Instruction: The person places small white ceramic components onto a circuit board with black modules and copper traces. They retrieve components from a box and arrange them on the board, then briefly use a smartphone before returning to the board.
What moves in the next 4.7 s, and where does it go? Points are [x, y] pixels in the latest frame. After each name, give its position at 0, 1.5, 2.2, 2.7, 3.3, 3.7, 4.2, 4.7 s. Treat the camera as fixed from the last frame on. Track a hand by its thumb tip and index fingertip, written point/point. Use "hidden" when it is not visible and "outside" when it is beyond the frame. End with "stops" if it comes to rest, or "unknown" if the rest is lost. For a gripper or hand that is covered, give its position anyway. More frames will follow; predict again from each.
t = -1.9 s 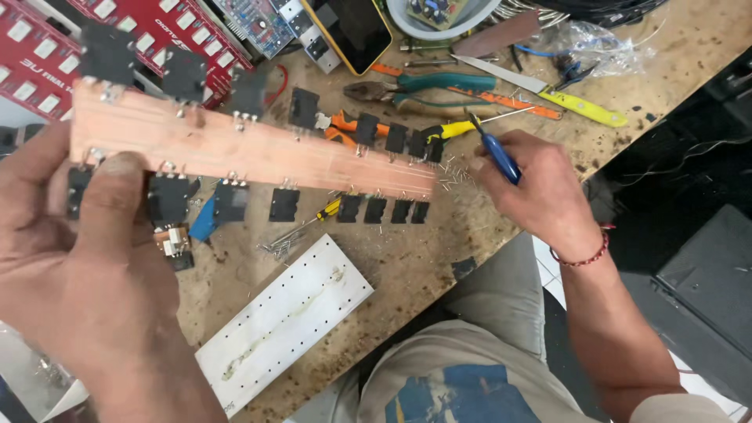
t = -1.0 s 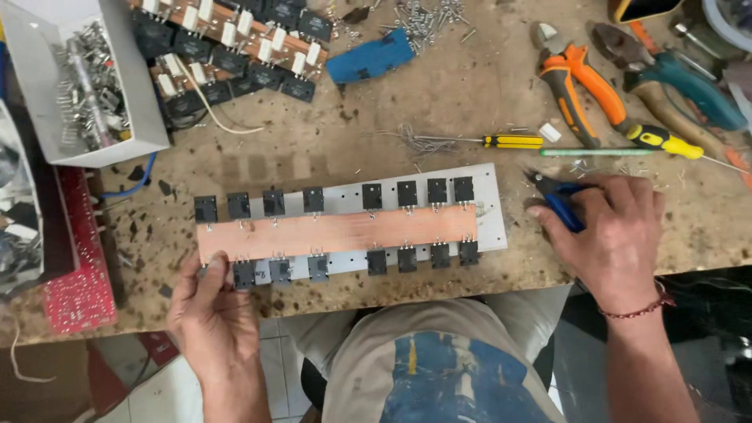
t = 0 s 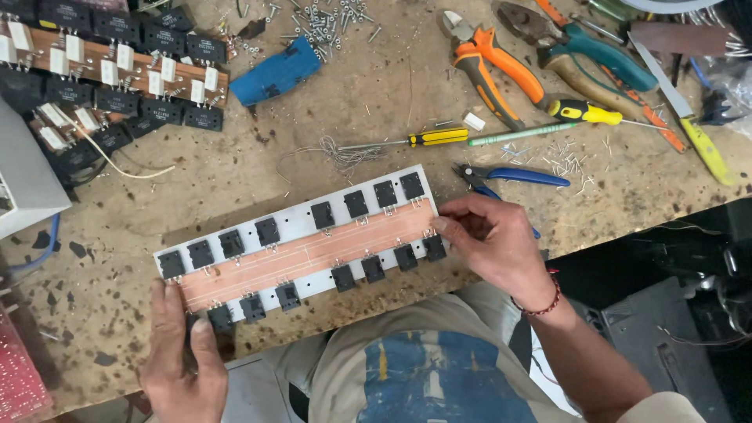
left hand: [200, 324]/[171, 289] [197, 326]/[165, 295] [278, 285]/[253, 241] [291, 273]/[285, 233] stops
right hand: [436, 223]/[437, 220] [438, 211]/[441, 221] [409, 174]/[418, 155] [407, 159]/[439, 191] [412, 173]/[407, 163] [441, 204]/[437, 185] [431, 254]/[439, 219] [408, 206]/[418, 170]

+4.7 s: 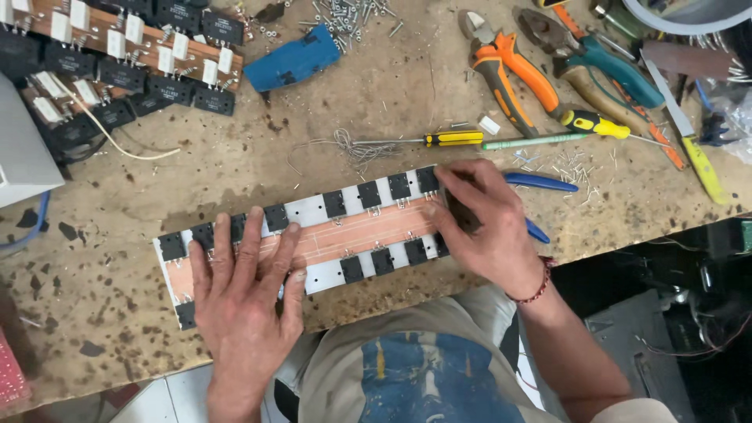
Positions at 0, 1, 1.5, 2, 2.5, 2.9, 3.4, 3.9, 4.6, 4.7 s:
left hand: [300, 266]/[296, 225] [302, 268]/[296, 226] [303, 269]/[297, 227] [302, 268]/[296, 225] [247, 297]/[226, 247] [176, 335]/[154, 299] [179, 347]/[155, 314] [195, 337]/[165, 303] [204, 323]/[167, 300] [204, 322]/[170, 300]
right hand: [425, 205]/[436, 169] [405, 210]/[406, 180] [407, 208]/[404, 180] [421, 206]/[429, 169] [445, 264]/[452, 223] [441, 255]/[446, 221] [435, 255]/[436, 220] [433, 259]/[440, 215] [440, 257]/[441, 229] [440, 258]/[440, 229]

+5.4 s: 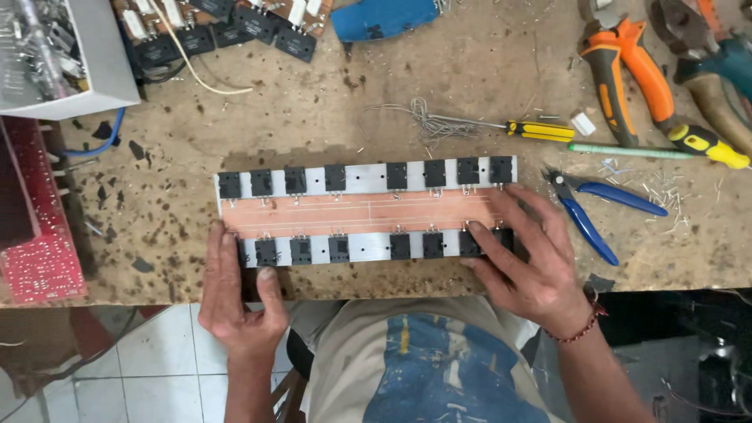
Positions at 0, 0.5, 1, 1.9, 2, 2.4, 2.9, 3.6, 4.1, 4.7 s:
left hand: [263, 267]/[228, 236] [265, 268]/[228, 238] [269, 271]/[220, 238] [274, 268]/[221, 235] [275, 265]/[219, 233] [304, 252]/[253, 215] [274, 265]/[220, 231] [268, 277]/[214, 238] [268, 279]/[217, 241] [269, 277]/[219, 241]
right hand: [470, 258]/[475, 227] [464, 265]/[478, 227] [465, 265]/[480, 228] [499, 276]/[513, 239] [500, 273]/[515, 234] [508, 260]/[527, 223] [506, 257]/[524, 223] [560, 247]/[586, 216] [614, 211]/[624, 191] [615, 212]/[616, 197]

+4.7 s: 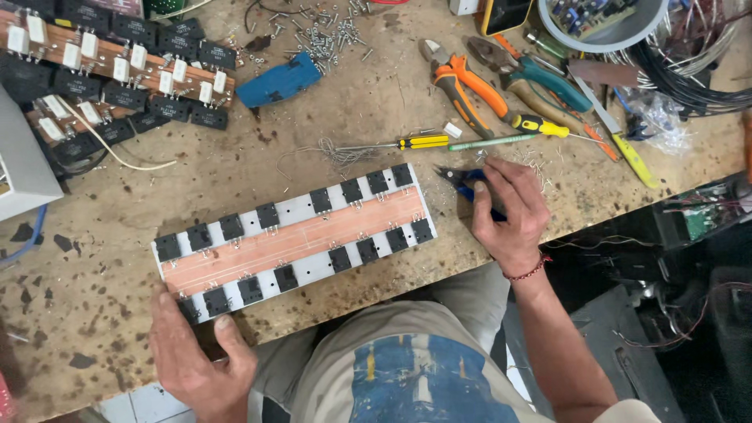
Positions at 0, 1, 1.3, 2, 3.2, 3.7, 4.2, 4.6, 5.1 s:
white ceramic resistor: [452, 130] [452, 130] [452, 130] [452, 130] [462, 208] [455, 224] [451, 228] [456, 231] [474, 217]
left hand: [221, 319]/[165, 297] [218, 322]/[170, 294] [221, 317]/[172, 293] [226, 313]/[173, 287] [216, 318]/[169, 292] [228, 318]/[182, 288] [228, 318]/[182, 289] [303, 337]/[285, 325] outside
right hand: [484, 181]/[481, 170] [485, 183]/[481, 177] [483, 181]/[480, 177] [495, 157]/[488, 146] [452, 216]/[464, 190] [445, 231]/[462, 209] [439, 237]/[459, 213] [456, 235]/[464, 227] [467, 222]/[468, 203]

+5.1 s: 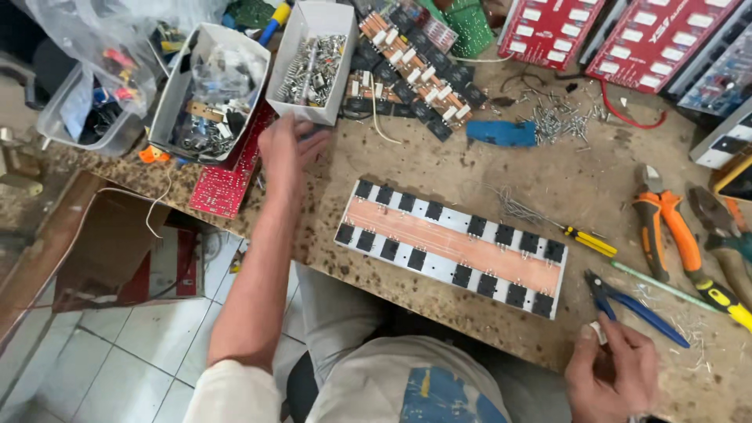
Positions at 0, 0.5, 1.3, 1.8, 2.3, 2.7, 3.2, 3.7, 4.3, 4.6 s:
blue-handled flush cutters: [623, 307] [623, 307] [623, 307] [623, 307] [633, 319] [651, 319] stops
black and white cardboard parts box: [211, 96] [211, 96] hidden hidden [427, 357] [486, 380] [467, 372] [469, 374] [467, 382] [464, 380]
white ceramic resistor: [598, 333] [598, 321] [593, 331] [581, 301] [570, 297] stops
white ceramic resistor: hidden hidden hidden hidden hidden hidden [461, 378] [459, 376] [510, 370] [542, 367]
left hand: [290, 112]/[309, 114] [191, 125]/[155, 115] unknown
right hand: [591, 329]/[603, 314] [591, 315]/[593, 296] [582, 326]/[591, 318] [576, 295]/[585, 289] [623, 322]/[657, 308] [669, 353]/[675, 344] [521, 379]/[505, 361] [480, 375]/[477, 371] [514, 382]/[520, 365] [556, 379]/[551, 360]

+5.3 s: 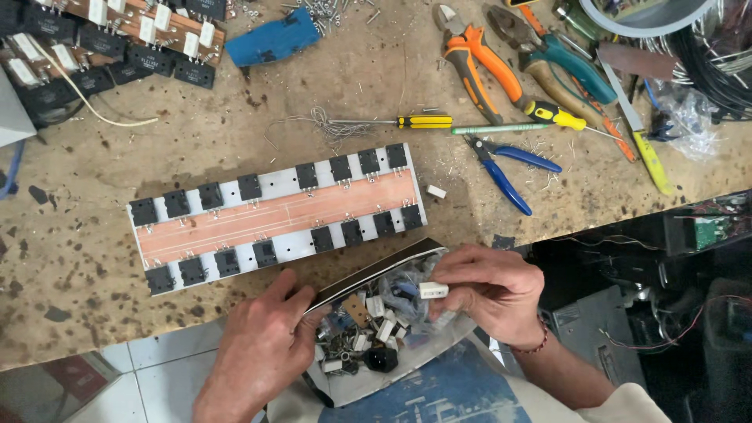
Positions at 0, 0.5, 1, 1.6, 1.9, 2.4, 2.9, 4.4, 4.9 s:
white ceramic resistor: [434, 290] [453, 222] [469, 179] stops
white ceramic resistor: hidden hidden hidden [411, 316] [408, 298] [413, 295] [431, 192] stops
white ceramic resistor: hidden hidden hidden hidden hidden hidden hidden [426, 271] [440, 189]
right hand: [444, 302]/[440, 279] [458, 232]/[462, 226] [406, 326]/[396, 328] [406, 315]/[404, 317] [396, 306]/[409, 295] [409, 296]/[412, 289] [406, 300]/[407, 297] [410, 284]/[431, 261] [439, 208]/[465, 182]

